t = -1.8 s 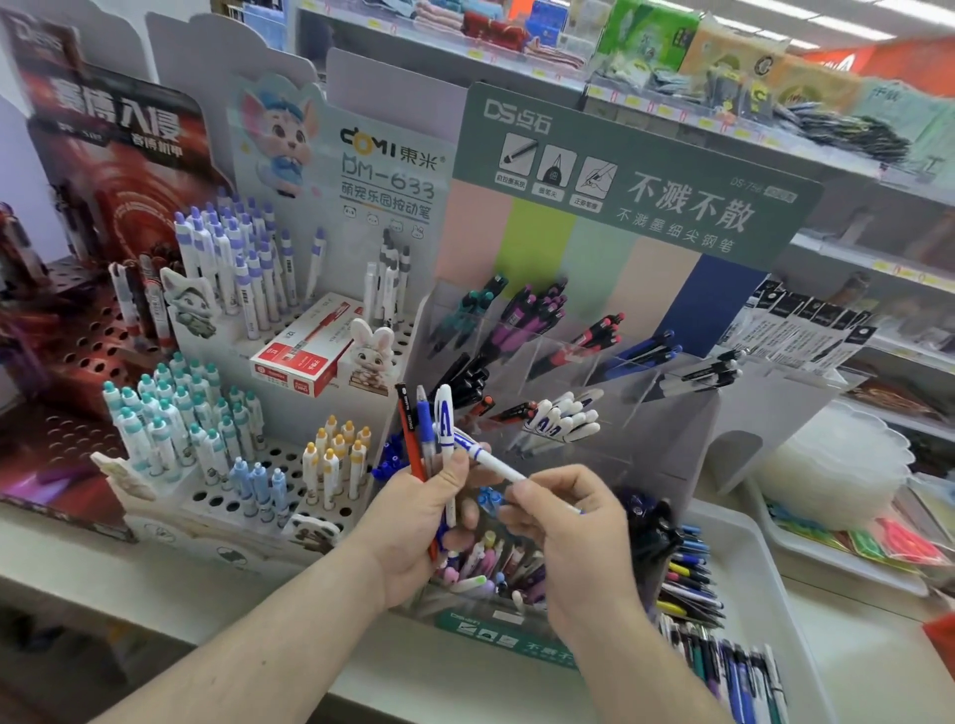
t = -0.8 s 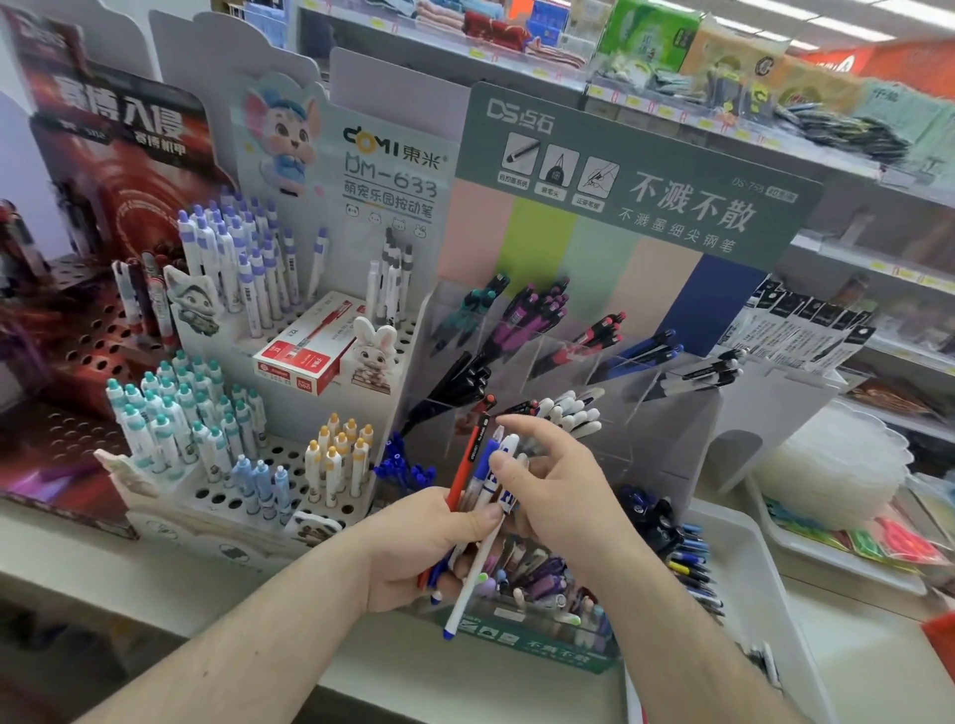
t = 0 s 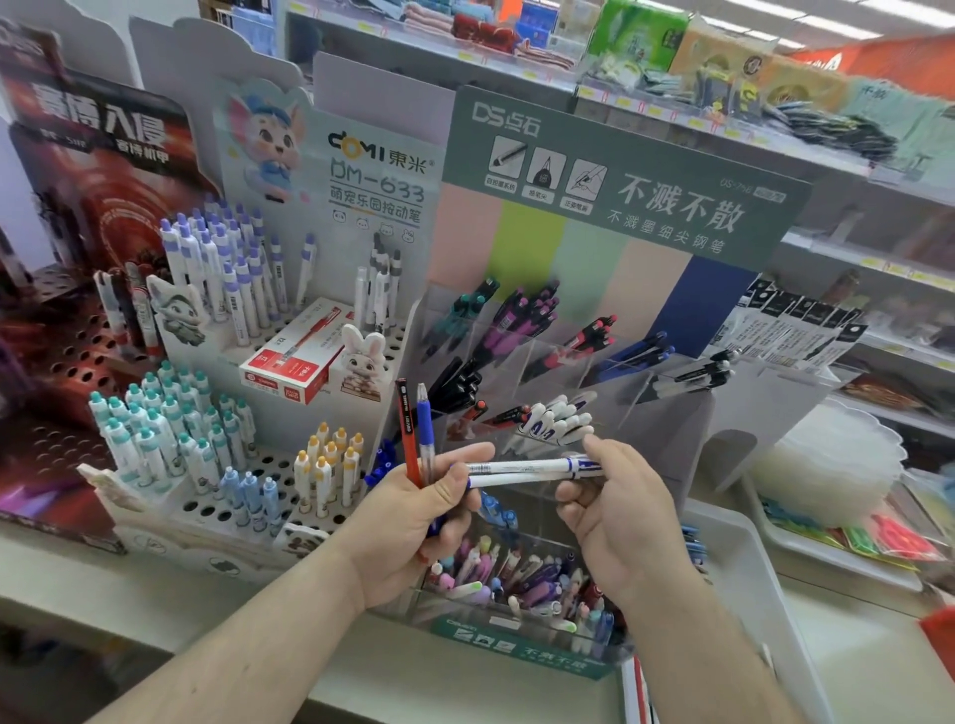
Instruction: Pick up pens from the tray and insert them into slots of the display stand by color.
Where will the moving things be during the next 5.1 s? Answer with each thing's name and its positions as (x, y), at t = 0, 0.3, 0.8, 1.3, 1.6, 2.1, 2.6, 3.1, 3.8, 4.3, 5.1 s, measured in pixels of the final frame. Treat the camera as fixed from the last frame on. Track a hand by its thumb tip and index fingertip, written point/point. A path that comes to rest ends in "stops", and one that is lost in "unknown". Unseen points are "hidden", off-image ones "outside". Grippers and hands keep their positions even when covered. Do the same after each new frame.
white pen with blue trim: (525, 478) (530, 461) (588, 376) hidden hidden hidden hidden hidden hidden hidden hidden
white pen with blue trim: (525, 466) (530, 455) (585, 385) hidden hidden hidden hidden hidden hidden hidden hidden
blue and clear pen: (428, 455) (436, 445) (437, 438) (429, 444) (435, 451) (453, 463) (507, 444) (444, 483) (432, 436) hidden hidden
red pen with black clip: (412, 455) (421, 442) (422, 438) (415, 442) (420, 450) (434, 466) (382, 472) (321, 471) (295, 473) (315, 474) (426, 465)
left hand: (466, 471)/(497, 453) (476, 457)/(515, 448) (474, 456)/(502, 450) (468, 468)/(493, 463) (468, 475)/(493, 471) (487, 496)/(496, 506) (438, 483)/(464, 483) (392, 479)/(413, 475) (353, 478)/(380, 481) (371, 494)/(393, 488) (410, 492)/(429, 484)
right hand: (581, 441)/(574, 446) (599, 427)/(586, 431) (623, 328)/(617, 341) (538, 365)/(537, 395) (529, 387)/(530, 372) (477, 452)/(468, 454) (503, 451)/(492, 456) (502, 468)/(504, 460) (423, 434)/(428, 425) (419, 440)/(417, 441) (452, 415)/(474, 388)

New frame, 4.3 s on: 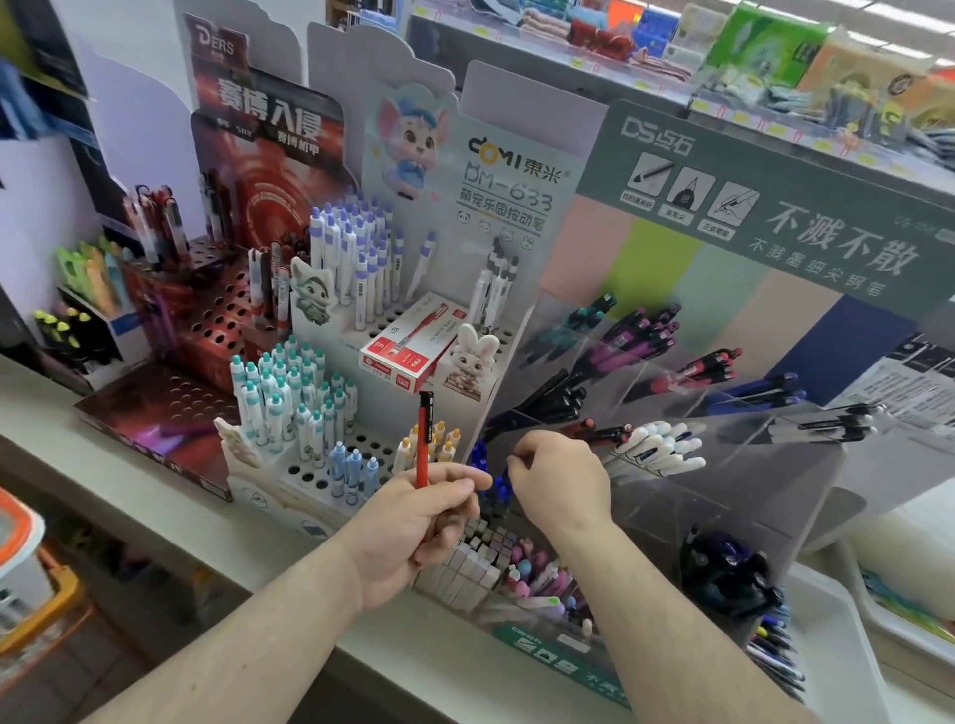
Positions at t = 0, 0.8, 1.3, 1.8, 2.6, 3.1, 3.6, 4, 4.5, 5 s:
red pen with black clip: (422, 463) (534, 474) (610, 440) (615, 414) (600, 441) hidden hidden hidden hidden hidden
left hand: (471, 491)/(493, 490) (513, 497)/(529, 492) (519, 469)/(549, 456) (524, 482)/(545, 465) (562, 505)/(587, 495) (705, 610)/(754, 668) outside outside outside outside
right hand: (514, 445)/(509, 445) (565, 428)/(592, 405) (695, 422)/(708, 417) (652, 394)/(660, 388) (661, 452)/(657, 430) (869, 640)/(864, 634) outside/(783, 715) outside outside (704, 721)/(724, 717)

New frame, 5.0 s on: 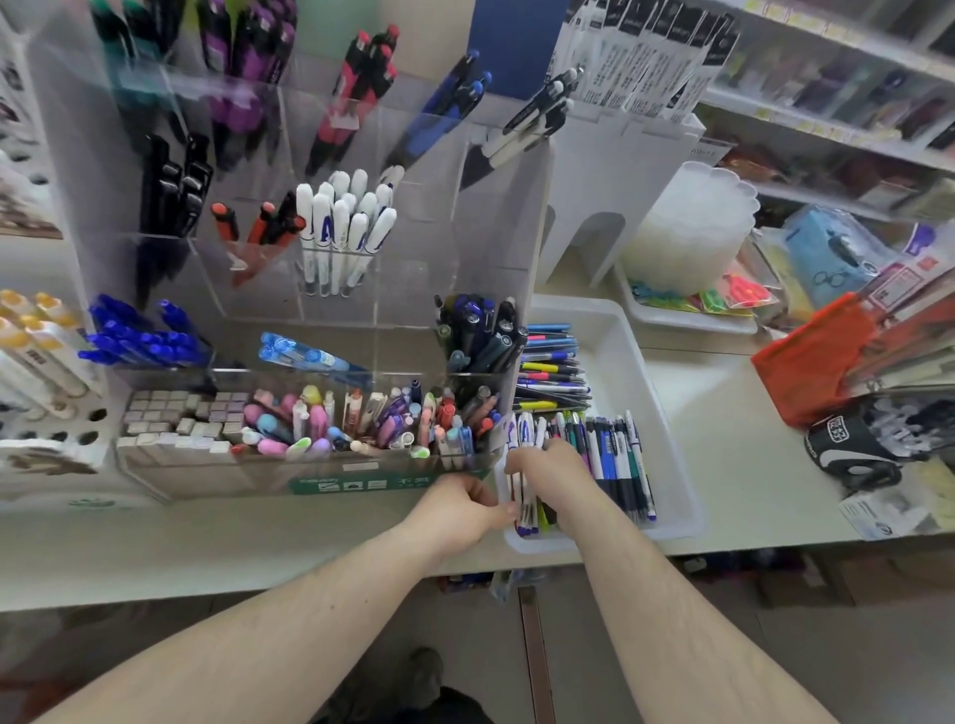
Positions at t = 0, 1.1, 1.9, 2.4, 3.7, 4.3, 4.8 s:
bunch of assorted pens: (525, 475) (523, 464) (545, 449) (584, 421) (279, 363) (273, 356) (211, 308)
black and white pen: hidden hidden hidden (634, 404) (411, 344) (469, 304) (445, 243)
left hand: (520, 504)/(489, 506) (519, 502)/(491, 505) (479, 510)/(479, 512) (518, 446)/(541, 502) (336, 311)/(361, 313) (360, 321)/(355, 296) (286, 267)/(319, 241)
right hand: (506, 466)/(529, 452) (481, 472)/(523, 443) (527, 478)/(528, 471) (556, 427)/(545, 430) (397, 263)/(359, 243) (516, 230)/(464, 278) (551, 183)/(531, 179)

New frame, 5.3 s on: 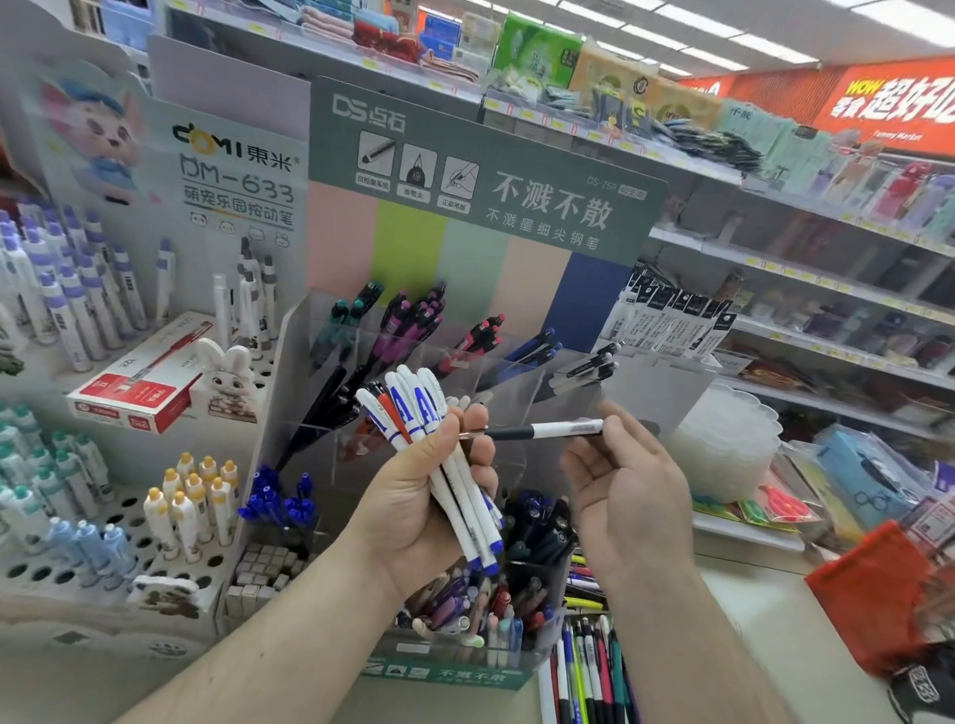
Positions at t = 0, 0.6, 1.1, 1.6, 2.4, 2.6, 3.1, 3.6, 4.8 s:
bunch of assorted pens: (445, 470) (450, 483) (438, 507) (434, 544) (407, 576) (398, 574) (374, 565) (393, 549) (329, 520)
black and white pen: (540, 430) (588, 348) (580, 366) (570, 370) hidden hidden hidden hidden hidden
pair of white pens with blue trim: hidden hidden hidden hidden (457, 575) (470, 561) (516, 501) (499, 501) (452, 406)
left hand: (467, 432)/(483, 413) (481, 442)/(478, 431) (482, 486)/(477, 469) (482, 558)/(487, 525) (469, 546)/(485, 558) (475, 560)/(480, 568) (442, 540)/(429, 540) (451, 516)/(441, 509) (377, 483)/(374, 474)
right hand: (606, 420)/(596, 400) (622, 321)/(628, 297) (594, 350)/(598, 346) (454, 441)/(444, 383) (468, 465)/(471, 478) (491, 463)/(489, 476) (592, 440)/(585, 453) (580, 459)/(563, 468) (484, 351)/(472, 361)

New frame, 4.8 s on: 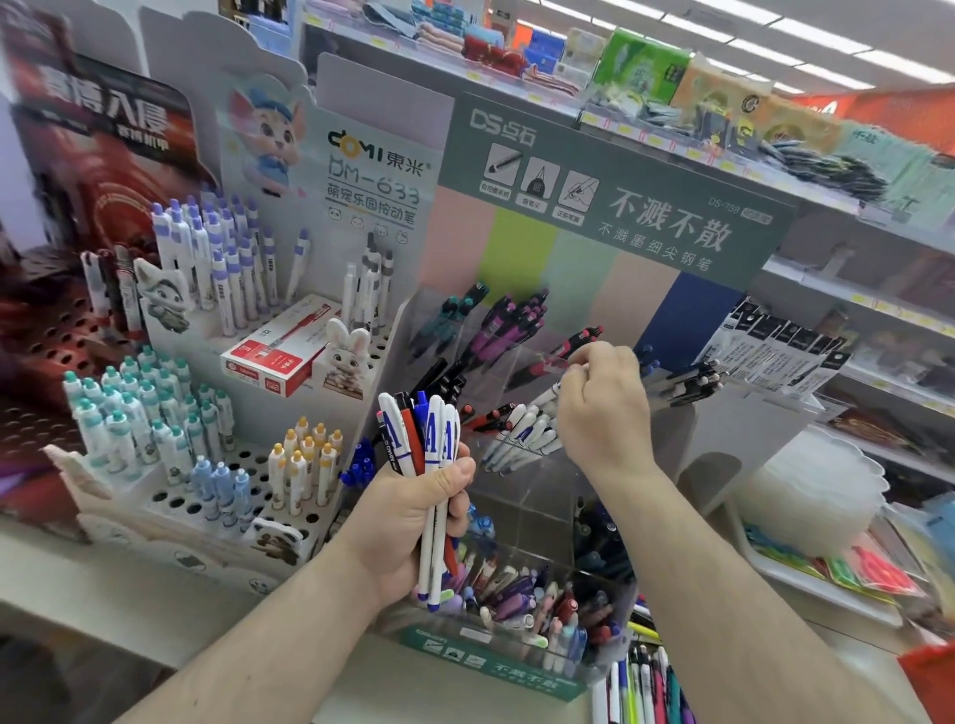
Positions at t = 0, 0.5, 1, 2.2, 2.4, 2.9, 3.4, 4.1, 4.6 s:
bunch of assorted pens: (431, 496) (433, 502) (436, 512) (421, 527) (425, 529) (436, 535) (440, 531) (445, 510) (441, 500)
white pen with blue clip: hidden hidden hidden hidden hidden (448, 537) (521, 490) (543, 492) (569, 457)
white pen with blue clip: hidden hidden hidden hidden hidden hidden (431, 518) (425, 499) (422, 492)
left hand: (477, 468)/(473, 461) (476, 478)/(473, 469) (479, 483)/(481, 477) (470, 500)/(471, 493) (472, 503)/(471, 494) (499, 514)/(484, 518) (489, 489)/(501, 511) (510, 515)/(508, 493) (503, 491)/(511, 458)
right hand: (582, 360)/(568, 368) (528, 399)/(529, 391) (518, 401)/(519, 367) (465, 402)/(471, 382) (477, 407)/(482, 381) (440, 453)/(454, 413) (567, 432)/(560, 433) (596, 466)/(597, 472) (627, 444)/(626, 449)

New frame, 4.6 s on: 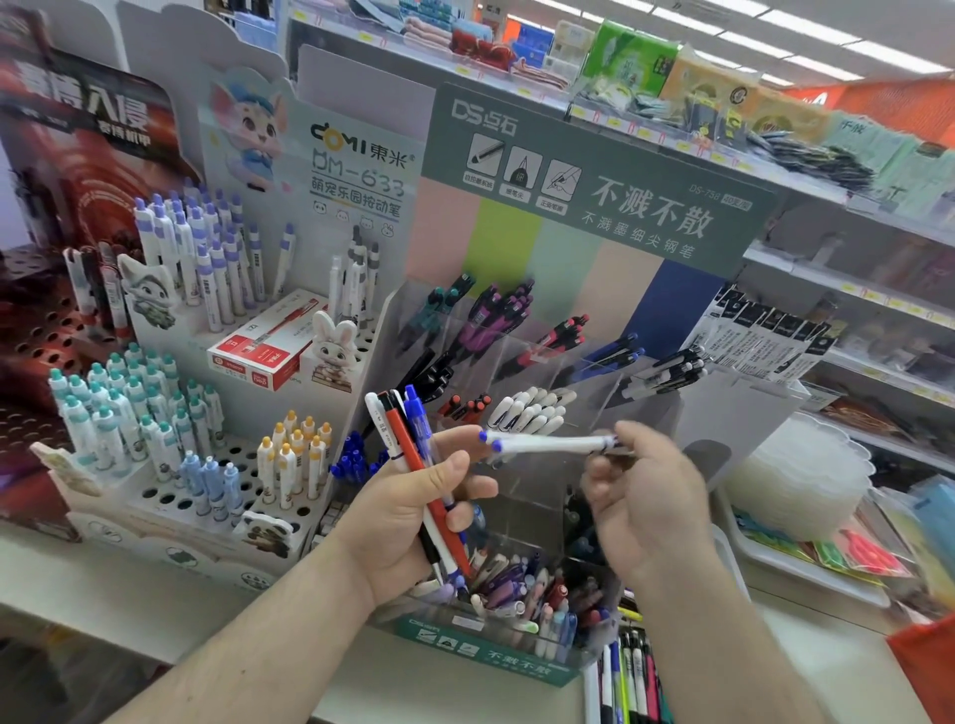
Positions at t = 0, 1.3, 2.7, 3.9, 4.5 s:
bunch of assorted pens: (425, 485) (424, 498) (460, 507) (426, 506) (405, 488)
white pen with blue clip: (555, 443) (492, 426) hidden hidden hidden
white pen with blue clip: (406, 478) (414, 492) (478, 493) (519, 471) (598, 346)
left hand: (484, 473)/(495, 444) (478, 495)/(481, 476) (494, 541)/(489, 526) (473, 478)/(481, 473) (451, 448)/(463, 453)
right hand: (612, 429)/(610, 434) (492, 372)/(499, 409) (469, 465)/(492, 483) (584, 444)/(570, 437) (626, 322)/(642, 305)

